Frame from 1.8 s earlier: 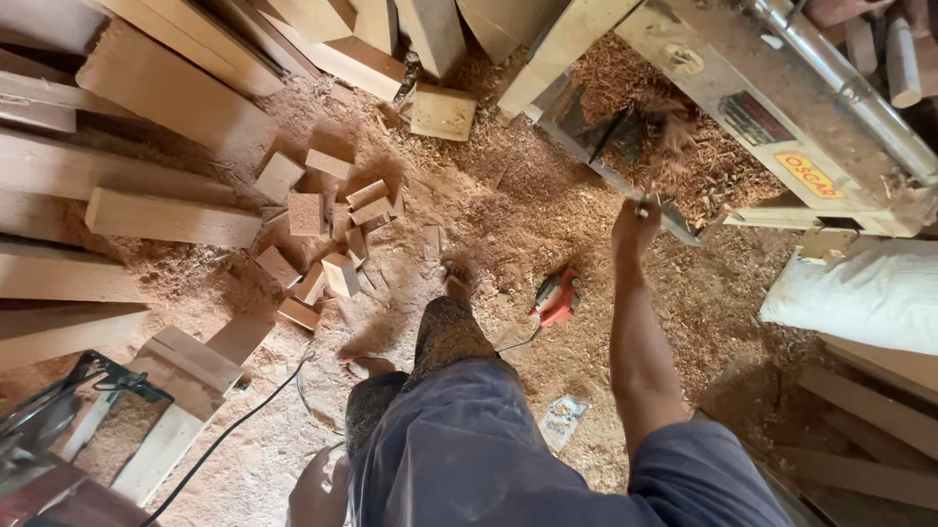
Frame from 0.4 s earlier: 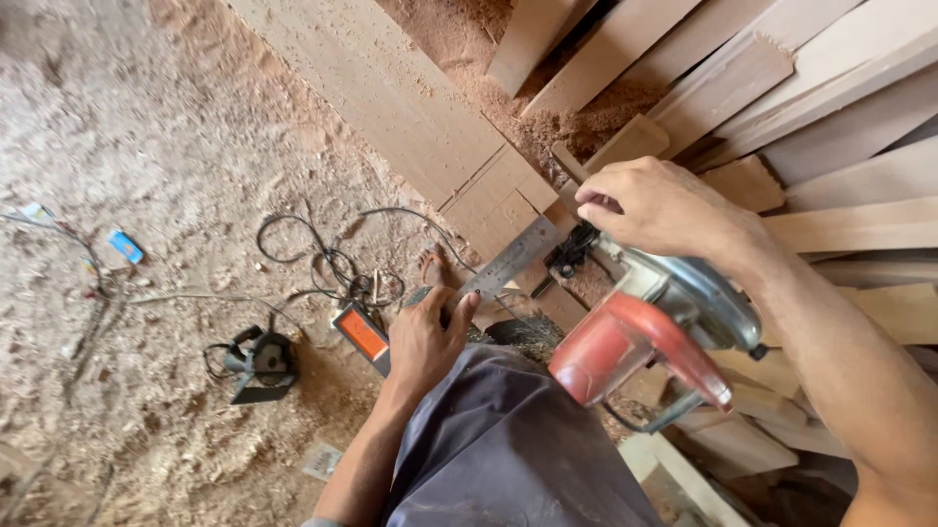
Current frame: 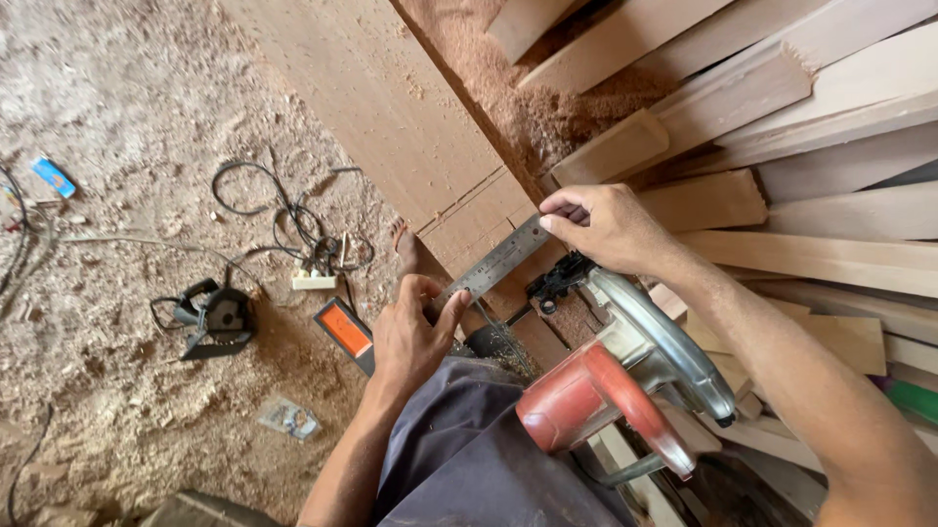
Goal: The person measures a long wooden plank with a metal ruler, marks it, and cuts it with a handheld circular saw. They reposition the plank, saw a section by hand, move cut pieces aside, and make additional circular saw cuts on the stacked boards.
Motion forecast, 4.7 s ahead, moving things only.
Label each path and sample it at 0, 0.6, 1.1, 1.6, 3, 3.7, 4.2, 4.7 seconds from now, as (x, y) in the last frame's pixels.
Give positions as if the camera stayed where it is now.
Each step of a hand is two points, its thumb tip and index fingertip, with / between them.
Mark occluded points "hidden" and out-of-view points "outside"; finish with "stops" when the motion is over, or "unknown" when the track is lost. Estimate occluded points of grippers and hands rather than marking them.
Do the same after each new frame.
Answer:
metal try square with orange and black handle: (437, 305) (442, 301) (441, 300) (440, 299) (447, 299) (445, 298) (439, 301) outside
left hand: (465, 295)/(431, 292) (464, 310)/(428, 307) (462, 315)/(429, 313) (461, 314)/(427, 313) (457, 313)/(439, 316) (458, 309)/(445, 314) (459, 304)/(437, 306) outside
right hand: (546, 223)/(547, 210) (545, 240)/(544, 226) (551, 247)/(548, 230) (551, 252)/(547, 234) (555, 254)/(546, 240) (555, 253)/(548, 238) (553, 249)/(549, 220) (654, 497)/(690, 481)

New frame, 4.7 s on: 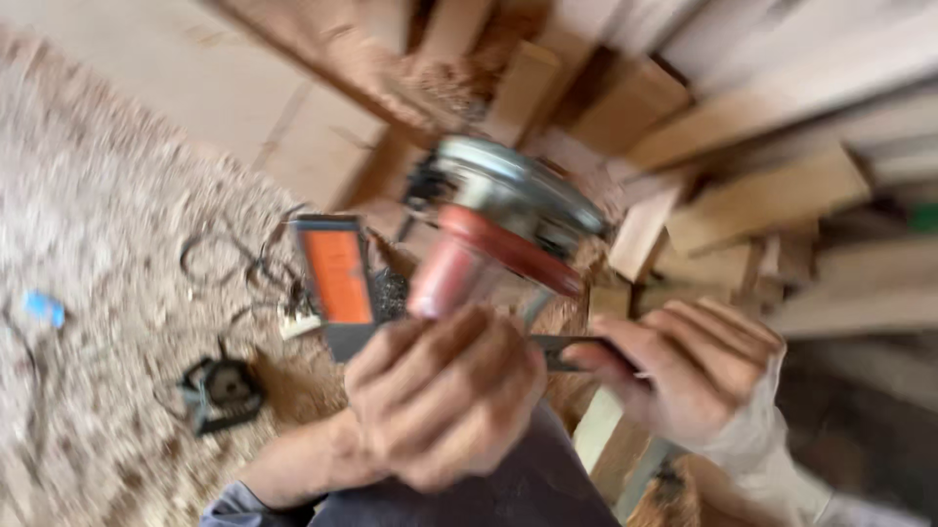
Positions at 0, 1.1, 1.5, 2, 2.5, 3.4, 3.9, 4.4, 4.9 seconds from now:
metal try square with orange and black handle: (454, 347) hidden hidden hidden hidden (665, 499) stops
red and silver circular saw: (491, 220) (491, 220) (491, 220) (498, 231) (533, 266) (561, 278) (547, 281) (538, 282) (532, 287)
left hand: (519, 372)/(519, 356) (462, 375)/(454, 360) (382, 347)/(377, 345) (396, 248)/(390, 234) (437, 248)/(429, 228) (401, 250)/(404, 254) (398, 250)/(403, 254) (392, 252)/(399, 253) (388, 254)/(395, 257)
right hand: (586, 347)/(615, 317) (616, 464)/(621, 475) (540, 302)/(552, 285) (490, 312)/(474, 251) (483, 348)/(490, 281) (459, 369)/(481, 296) (453, 371)/(473, 296) (449, 368)/(467, 294) (448, 371)/(464, 297)

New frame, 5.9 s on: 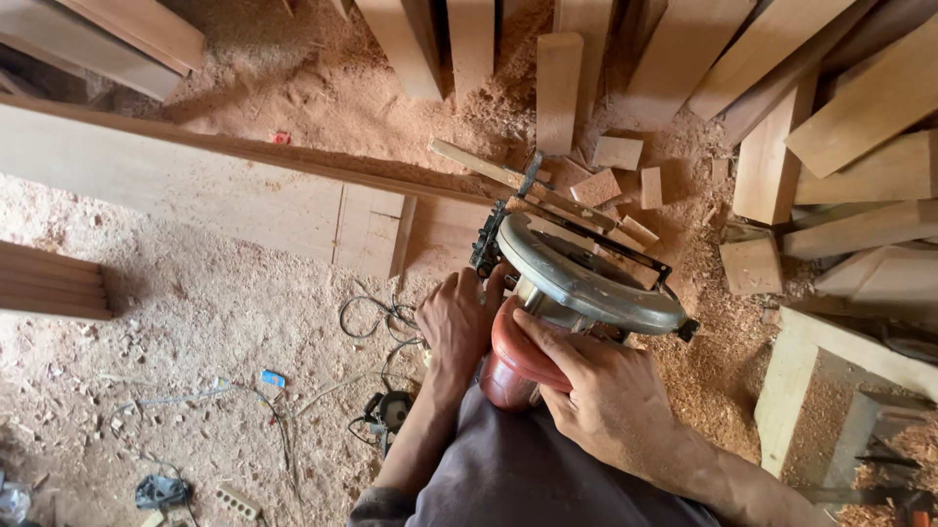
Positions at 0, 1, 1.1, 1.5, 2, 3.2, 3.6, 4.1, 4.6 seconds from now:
red and silver circular saw: (564, 300) (547, 307) (548, 308) (549, 309) (549, 312) (485, 303) (451, 313) (433, 339) (428, 340)
left hand: (502, 266)/(475, 291) (474, 291)/(474, 293) (474, 291)/(475, 295) (474, 290)/(477, 296) (475, 293)/(478, 296) (427, 292)/(410, 289) (391, 292)/(371, 280) (371, 316)/(355, 313) (364, 315)/(354, 319)
right hand: (539, 380)/(518, 307) (535, 401)/(507, 335) (536, 403)/(509, 337) (536, 406)/(510, 340) (536, 406)/(510, 342) (465, 396)/(425, 320) (416, 402)/(391, 332) (397, 426)/(390, 379) (383, 423)/(376, 368)

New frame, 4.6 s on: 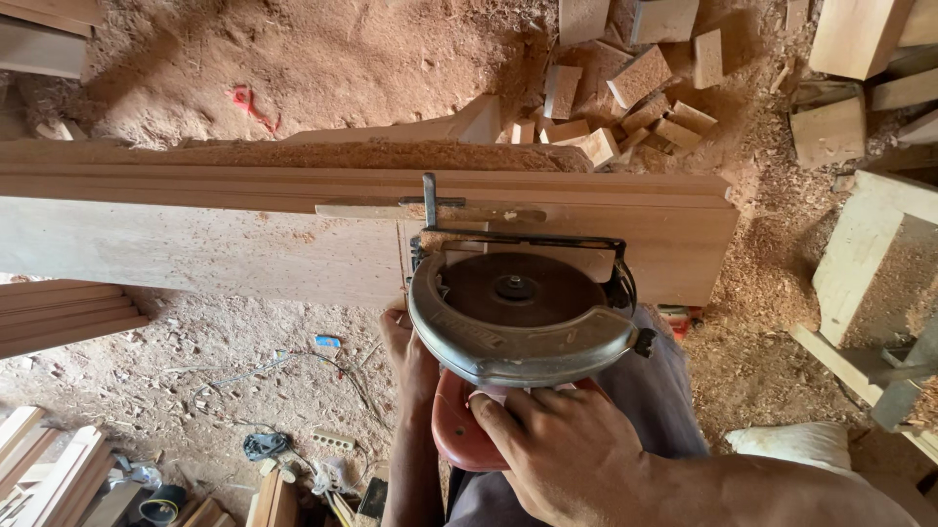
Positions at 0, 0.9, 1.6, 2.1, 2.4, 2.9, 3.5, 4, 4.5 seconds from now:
red and silver circular saw: (510, 329) (496, 327) (492, 323) (475, 317) (460, 312) (405, 300) (274, 254) (317, 216) (376, 215)
left hand: (427, 308)/(412, 304) (414, 307)/(407, 301) (409, 303)/(406, 300) (396, 299)/(396, 297) (386, 296)/(385, 291) (357, 290)/(358, 280) (241, 276)/(250, 261) (276, 227)/(278, 211) (330, 204)/(319, 211)
right hand: (511, 451)/(485, 398) (487, 446)/(465, 393) (481, 438)/(465, 395) (464, 430)/(453, 392) (443, 436)/(435, 389) (384, 416)/(378, 363) (242, 368)/(217, 301) (285, 336)/(307, 327) (358, 286)/(356, 258)

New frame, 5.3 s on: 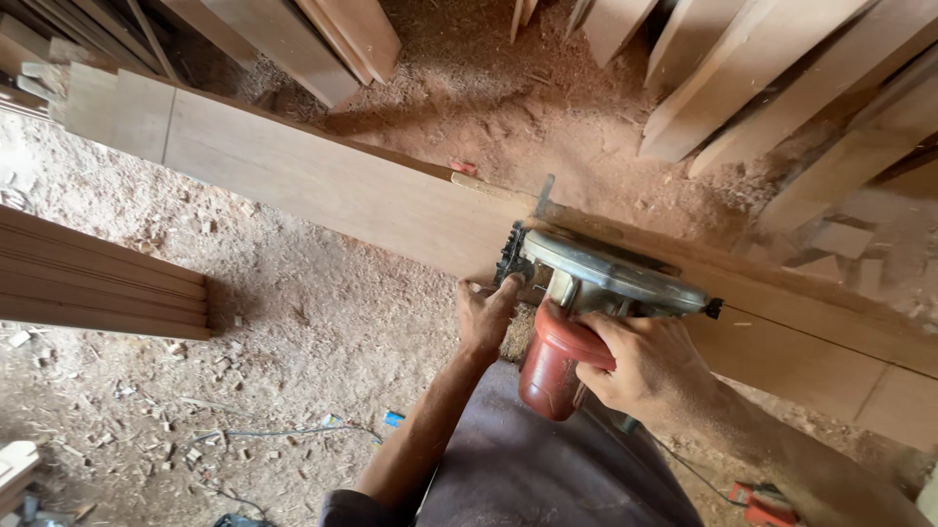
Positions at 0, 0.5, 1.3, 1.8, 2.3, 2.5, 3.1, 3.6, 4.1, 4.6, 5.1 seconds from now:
red and silver circular saw: (594, 300) (508, 279) (381, 248) (325, 239) (274, 220) (253, 215) (221, 201) (148, 175) (304, 214) (453, 479) (456, 470)
long thin wooden strip: hidden hidden hidden hidden hidden hidden hidden (324, 152) (324, 152) (453, 170) (461, 182)
left hand: (518, 277)/(488, 277) (444, 260)/(442, 261) (332, 242)/(313, 239) (279, 226)/(260, 234) (235, 210)/(228, 214) (219, 206)/(230, 217) (200, 200)/(209, 209) (135, 167)/(149, 177) (307, 157)/(305, 121) (298, 105)/(287, 92) (449, 176)/(462, 110)
right hand: (582, 363)/(581, 326) (482, 342)/(484, 298) (315, 296)/(326, 265) (251, 285)/(263, 256) (189, 256)/(203, 230) (162, 251)/(182, 228) (113, 233)/(129, 189) (66, 194)/(39, 170) (272, 267)/(274, 208) (436, 471)/(460, 463) (418, 451)/(449, 441)

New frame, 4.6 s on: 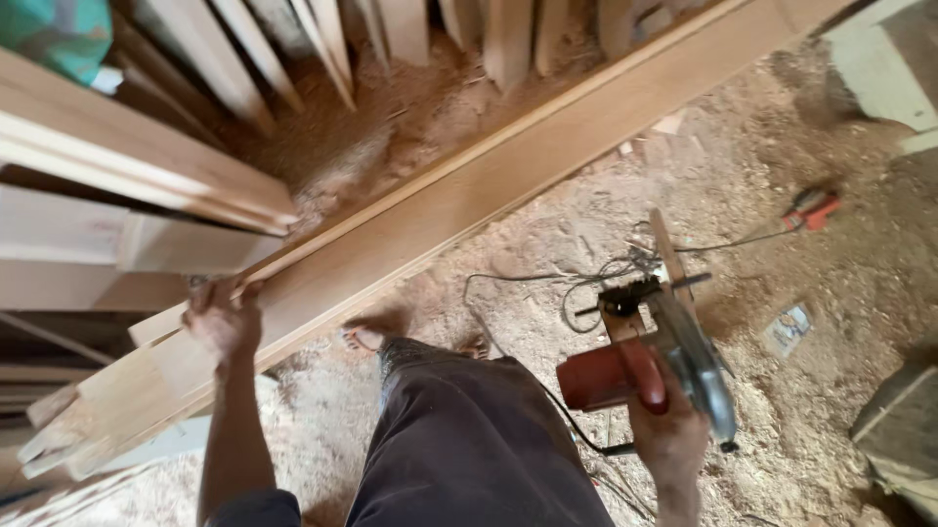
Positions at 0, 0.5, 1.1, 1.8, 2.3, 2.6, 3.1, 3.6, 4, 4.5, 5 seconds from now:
red and silver circular saw: (660, 366) (645, 388) (664, 379) (718, 359) (734, 372) (739, 357) (760, 320) (769, 316) (774, 323) (762, 343) (758, 339)
long thin wooden strip: (425, 183) (444, 178) (430, 75) outside (417, 16) stops
left hand: (262, 279)/(242, 283) (417, 209)/(380, 161) (411, 96)/(410, 79) (290, 2)/outside (432, 45)/(440, 46) (601, 168)/(601, 156) (571, 170)/(562, 170) (538, 162)/(546, 164) (506, 105)/(498, 95) (595, 185)/(585, 172) (584, 185)/(574, 186)
right hand: (643, 378)/(650, 351) (607, 410)/(616, 376) (621, 400)/(644, 365) (671, 391)/(692, 346) (693, 405)/(711, 367) (699, 390)/(711, 350) (730, 343)/(737, 312) (746, 342)/(755, 305) (750, 350)/(757, 313) (742, 377)/(748, 336) (745, 370)/(749, 334)

